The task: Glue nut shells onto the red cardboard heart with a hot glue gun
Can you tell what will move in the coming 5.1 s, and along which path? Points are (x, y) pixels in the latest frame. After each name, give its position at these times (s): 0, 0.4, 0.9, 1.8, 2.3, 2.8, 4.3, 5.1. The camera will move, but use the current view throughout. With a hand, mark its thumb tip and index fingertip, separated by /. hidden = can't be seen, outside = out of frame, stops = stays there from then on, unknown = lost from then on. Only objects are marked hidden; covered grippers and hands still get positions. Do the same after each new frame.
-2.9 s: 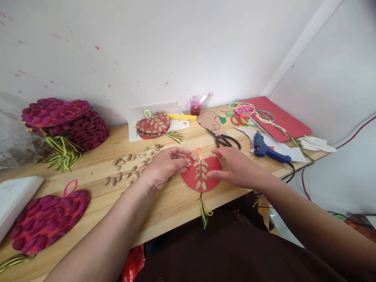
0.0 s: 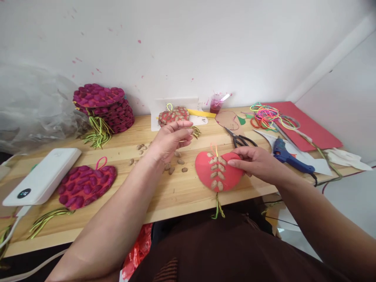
red cardboard heart with tassel: (218, 170) (219, 163) stops
tan nut shell: hidden (205, 138) hidden hidden hidden hidden (192, 149) hidden
left hand: (195, 131)/(192, 124) (204, 137)/(202, 131) (216, 152)/(210, 143) (197, 141)/(195, 138) (189, 146)/(192, 147) (193, 150)/(196, 152) (190, 148)/(190, 149) (190, 145)/(188, 149)
right hand: (227, 161)/(227, 161) (232, 154)/(233, 151) (213, 160)/(212, 148) (203, 157)/(202, 154) (204, 149)/(204, 144) (261, 144)/(260, 140) (291, 162)/(286, 154) (279, 162)/(263, 167)

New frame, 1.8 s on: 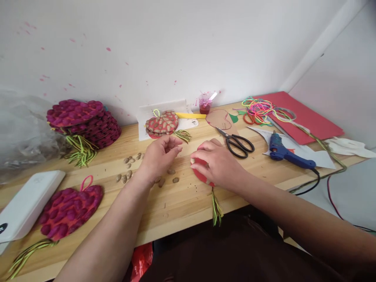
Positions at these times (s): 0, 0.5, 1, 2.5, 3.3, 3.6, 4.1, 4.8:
blue hot glue gun: (285, 154) (285, 154) (285, 154) (282, 152) (282, 161) (257, 154) (263, 156) (252, 168)
tan nut shell: hidden hidden hidden (182, 156) hidden hidden (194, 147) (196, 150)
left hand: (184, 149)/(182, 145) (178, 153)/(181, 154) (183, 157)/(187, 159) (180, 155)/(181, 156) (179, 152)/(179, 155) (176, 154)/(177, 157) (195, 149)/(191, 152) (194, 151)/(194, 149)
right hand: (193, 165)/(192, 161) (192, 156)/(193, 150) (253, 144)/(252, 139) (289, 158)/(283, 149) (272, 165)/(257, 170) (248, 157)/(237, 159) (246, 160)/(236, 168) (237, 177)/(238, 193)

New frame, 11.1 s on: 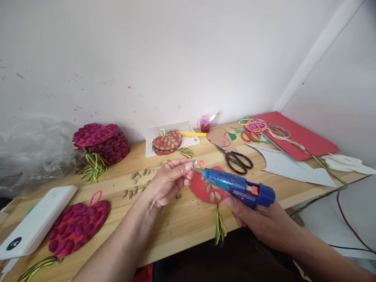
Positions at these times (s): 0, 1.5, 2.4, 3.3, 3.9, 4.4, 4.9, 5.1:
blue hot glue gun: (240, 187) (265, 178) (279, 163) (277, 167) stops
tan nut shell: (194, 163) (196, 165) (217, 161) (216, 168) (217, 171) (217, 169) stops
left hand: (194, 165)/(193, 164) (196, 166)/(193, 165) (214, 162)/(215, 163) (213, 168)/(214, 169) (215, 170)/(214, 173) (215, 170)/(214, 173) (212, 168)/(214, 168) (208, 164)/(211, 165)
right hand: (224, 197)/(239, 215) (255, 186)/(259, 183) (285, 169)/(280, 155) (245, 189)/(234, 182) (226, 204)/(213, 189) stops

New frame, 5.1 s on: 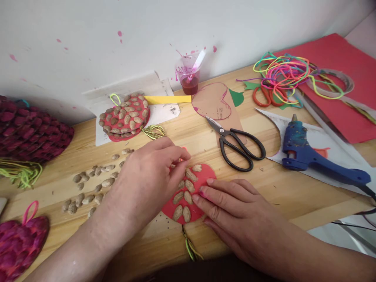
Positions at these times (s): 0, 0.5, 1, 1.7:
left hand: (184, 161)/(190, 161) (195, 167)/(200, 167) (194, 166)/(197, 168) (190, 166)/(198, 166)

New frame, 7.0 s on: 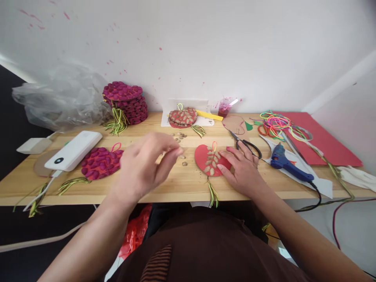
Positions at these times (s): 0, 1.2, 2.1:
left hand: (176, 147)/(174, 145) (168, 129)/(172, 131) (196, 141)/(197, 143)

